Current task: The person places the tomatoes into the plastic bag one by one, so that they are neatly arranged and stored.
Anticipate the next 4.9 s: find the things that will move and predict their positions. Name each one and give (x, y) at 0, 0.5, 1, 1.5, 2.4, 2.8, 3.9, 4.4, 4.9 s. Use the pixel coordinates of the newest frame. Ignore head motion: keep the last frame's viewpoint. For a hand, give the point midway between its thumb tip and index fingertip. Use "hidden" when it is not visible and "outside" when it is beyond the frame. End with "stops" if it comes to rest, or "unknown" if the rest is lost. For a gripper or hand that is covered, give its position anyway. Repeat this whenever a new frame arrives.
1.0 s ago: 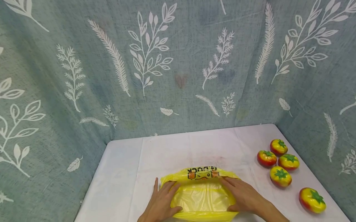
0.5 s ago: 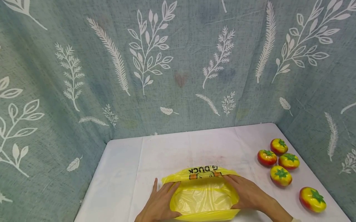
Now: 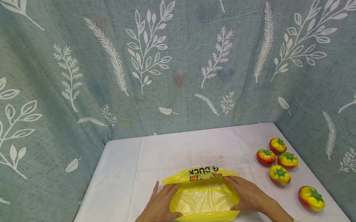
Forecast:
yellow-red tomato: (311, 199) (311, 199) (311, 199) (311, 199) (311, 199) (311, 197) (303, 188) (292, 179) (279, 175)
left hand: (176, 198) (174, 196) (170, 192) stops
right hand: (219, 193) (221, 192) (243, 187) (290, 178) (306, 190) (300, 191) (292, 182) (282, 173) (268, 169)

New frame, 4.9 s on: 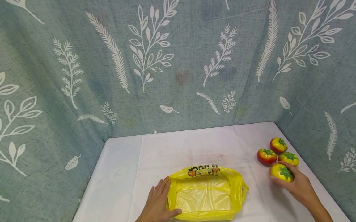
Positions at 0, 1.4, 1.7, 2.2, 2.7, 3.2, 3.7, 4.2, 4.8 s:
yellow-red tomato: (282, 175) (250, 168) (243, 167) (232, 170) (222, 172) (213, 175) (202, 180) (193, 186) (186, 194)
right hand: (269, 169) (236, 164) (229, 164) (217, 168) (207, 171) (199, 174) (188, 180) (180, 186) (173, 194)

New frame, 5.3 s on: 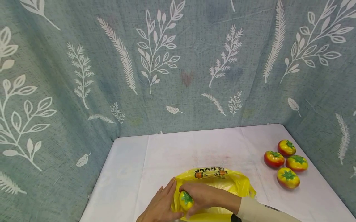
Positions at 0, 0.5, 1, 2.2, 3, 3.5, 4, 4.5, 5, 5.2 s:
right hand: (176, 202) (172, 206) (172, 207) (178, 207) (183, 197) (198, 185) (218, 171) (243, 160) (266, 151) (271, 149)

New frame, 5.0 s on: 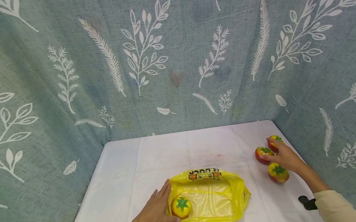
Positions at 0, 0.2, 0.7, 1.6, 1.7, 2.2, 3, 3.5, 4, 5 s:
yellow-red tomato: (286, 158) (286, 158) (286, 158) (286, 158) (286, 158) (286, 158) (286, 158) (286, 156) (279, 148) (246, 152)
right hand: (256, 147) (261, 146) (275, 141) (278, 146) (277, 147) (278, 150) (279, 152) (279, 149) (272, 143) (235, 147)

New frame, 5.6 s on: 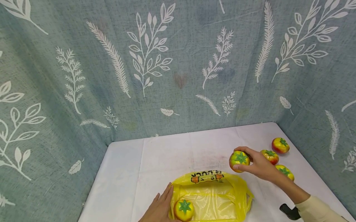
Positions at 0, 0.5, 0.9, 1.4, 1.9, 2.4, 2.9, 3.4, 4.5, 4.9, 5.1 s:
yellow-red tomato: (240, 161) (234, 165) (227, 171) (220, 179) (213, 188) (208, 196) (205, 203) (203, 203) (203, 208) stops
right hand: (228, 157) (221, 162) (215, 168) (208, 177) (201, 187) (196, 195) (192, 201) (190, 201) (191, 207) stops

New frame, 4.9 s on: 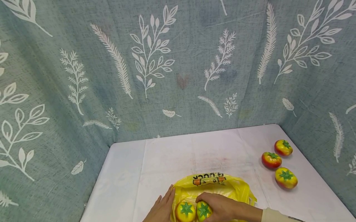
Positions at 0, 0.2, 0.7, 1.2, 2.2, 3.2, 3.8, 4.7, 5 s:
right hand: (192, 210) (192, 211) (192, 211) (194, 206) (212, 178) (258, 150) (277, 142) (277, 145) (278, 146)

